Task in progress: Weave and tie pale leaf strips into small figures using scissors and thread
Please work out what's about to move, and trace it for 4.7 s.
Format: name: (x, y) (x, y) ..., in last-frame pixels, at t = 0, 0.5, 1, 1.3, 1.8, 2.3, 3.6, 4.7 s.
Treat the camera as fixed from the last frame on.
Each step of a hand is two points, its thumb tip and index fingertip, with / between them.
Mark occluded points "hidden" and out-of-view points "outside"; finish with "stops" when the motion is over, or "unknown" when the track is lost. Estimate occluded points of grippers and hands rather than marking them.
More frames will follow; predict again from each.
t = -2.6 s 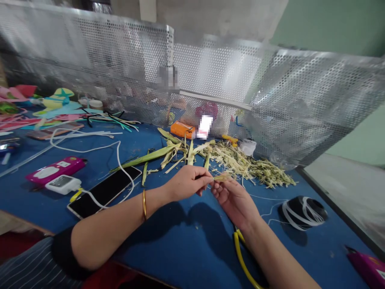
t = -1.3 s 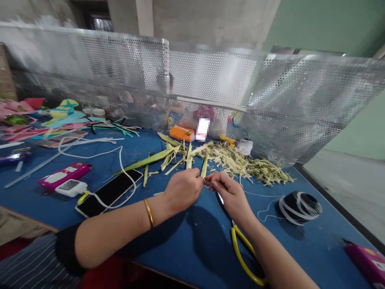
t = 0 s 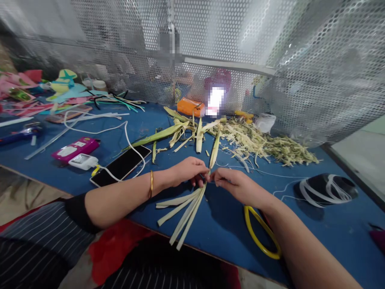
bundle of pale leaf strips: (192, 202) (194, 204) (195, 202) (194, 201) (195, 200) (193, 200) (195, 193) (194, 193)
left hand: (212, 171)/(208, 178) (213, 185)/(211, 184) (213, 178)/(210, 177) (212, 175)/(210, 174) (209, 177)/(211, 176) (209, 173)/(211, 175) (202, 169)/(204, 172) (211, 159)/(206, 166)
right hand: (218, 180)/(218, 187) (212, 172)/(214, 177) (214, 177)/(213, 180) (214, 176)/(215, 180) (215, 173)/(210, 173) (213, 176)/(210, 173) (214, 178)/(216, 183) (213, 169)/(214, 179)

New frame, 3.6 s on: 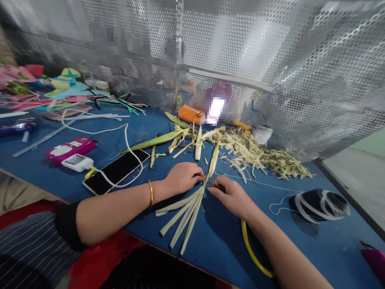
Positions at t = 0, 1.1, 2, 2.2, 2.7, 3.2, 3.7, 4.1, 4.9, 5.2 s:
left hand: (201, 177)/(202, 180) (210, 168)/(205, 175) (208, 182)/(209, 182) (207, 188)/(210, 187) (212, 181)/(208, 181) (209, 180)/(209, 179) (207, 187)/(209, 184) (205, 181)/(209, 182) (210, 180)/(208, 181) (208, 177)/(207, 180)
right hand: (213, 187)/(214, 193) (212, 179)/(213, 189) (212, 179)/(215, 189) (213, 179)/(210, 183) (211, 182)/(210, 184) (210, 184)/(211, 189) (213, 183)/(205, 176) (213, 182)/(205, 178) (211, 182)/(207, 184) (212, 180)/(211, 184)

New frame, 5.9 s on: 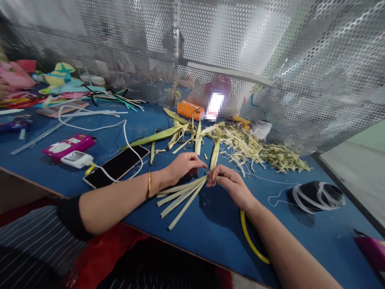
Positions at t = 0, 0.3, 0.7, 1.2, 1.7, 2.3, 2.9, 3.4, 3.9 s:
bundle of pale leaf strips: (190, 191) (190, 191) (190, 191) (194, 193) (213, 184) (203, 184) (194, 186) (190, 180) (193, 178)
scissors with red and yellow handles: (243, 219) (243, 219) (243, 219) (243, 219) (243, 219) (243, 219) (243, 219) (248, 207) (248, 208)
thin white thread: (254, 176) (253, 176) (255, 177) (259, 178) (284, 183) (274, 179) (267, 178) (260, 176) (261, 177)
left hand: (205, 165)/(200, 168) (210, 169)/(203, 171) (209, 169)/(202, 170) (211, 156)/(207, 164) (231, 169)/(233, 169) (226, 163)/(223, 165) (224, 158)/(218, 160) (223, 151)/(215, 153) (225, 155)/(219, 150)
right hand: (213, 177)/(215, 182) (211, 178)/(211, 184) (209, 174)/(209, 175) (213, 170)/(213, 180) (241, 155)/(236, 162) (237, 156)/(233, 162) (225, 162)/(222, 168) (246, 204)/(248, 203) (254, 221)/(251, 198)

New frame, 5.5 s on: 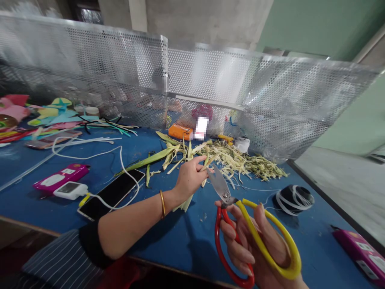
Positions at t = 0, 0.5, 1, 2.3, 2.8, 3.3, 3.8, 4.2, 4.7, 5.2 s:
bundle of pale leaf strips: (187, 201) (187, 202) (187, 202) (194, 200) (205, 182) (217, 193) (210, 162) (218, 165) (205, 172) (205, 170)
scissors with red and yellow handles: (233, 210) (231, 208) (230, 210) (222, 212) stops
left hand: (210, 171)/(208, 157) (208, 171)/(207, 157) (209, 171)/(208, 157) (207, 167)/(207, 171) (205, 158)/(215, 170) (206, 173)/(213, 168) (216, 180)/(217, 185) (216, 175)/(220, 184) (206, 164)/(212, 170) (206, 161)/(212, 166)
right hand: (253, 204)/(222, 206) (240, 197)/(215, 200) (236, 199)/(216, 202) (213, 169)/(213, 176) (200, 184)/(200, 187) (207, 178)/(203, 187) (214, 172)/(216, 173) (219, 169)/(222, 175) (210, 190)/(202, 191) (212, 180)/(209, 181)

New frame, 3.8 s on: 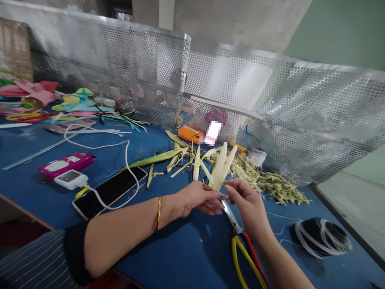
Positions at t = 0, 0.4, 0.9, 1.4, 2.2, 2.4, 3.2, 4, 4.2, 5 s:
bundle of pale leaf strips: (220, 173) (229, 177) (213, 183) (214, 181) (217, 177) (223, 178) (222, 208) (214, 177) (221, 199) (216, 204)
left hand: (225, 195)/(225, 201) (225, 189)/(229, 200) (216, 174)/(221, 181) (216, 171)/(222, 178) (219, 174)/(224, 179) (227, 184)/(229, 187) (222, 175)/(232, 187) (223, 182)/(222, 186) (230, 190)/(225, 195) (227, 187)/(229, 193)
right hand: (225, 185)/(225, 186) (230, 183)/(232, 190) (217, 207)/(208, 206) (221, 196)/(216, 196) (220, 196)/(222, 202) (234, 186)/(237, 177) (225, 206)/(215, 201) (227, 190)/(225, 205) (229, 190)/(225, 184) (237, 189)/(232, 189)

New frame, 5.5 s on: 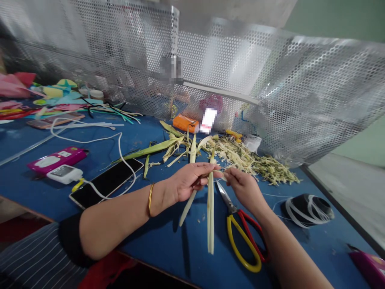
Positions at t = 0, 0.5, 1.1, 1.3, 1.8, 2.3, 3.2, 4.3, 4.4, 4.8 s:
bundle of pale leaf strips: (211, 186) (217, 184) (223, 186) (214, 184) (207, 176) (203, 170) (218, 179) (215, 183) (217, 185) (222, 179)
left hand: (217, 165)/(220, 170) (228, 182)/(227, 187) (231, 199)/(227, 203) (218, 182)/(220, 184) (212, 169)/(214, 171) (207, 163)/(208, 163) (216, 170)/(218, 174) (211, 165)/(215, 169) (214, 169)/(217, 174) (224, 181)/(222, 191)
right hand: (224, 173)/(225, 183) (220, 173)/(219, 182) (224, 172)/(227, 182) (219, 188)/(214, 189) (211, 198)/(204, 192) (202, 195)/(197, 195) (223, 170)/(223, 185) (217, 184)/(210, 176) (218, 185)/(209, 183) (223, 174)/(220, 179)

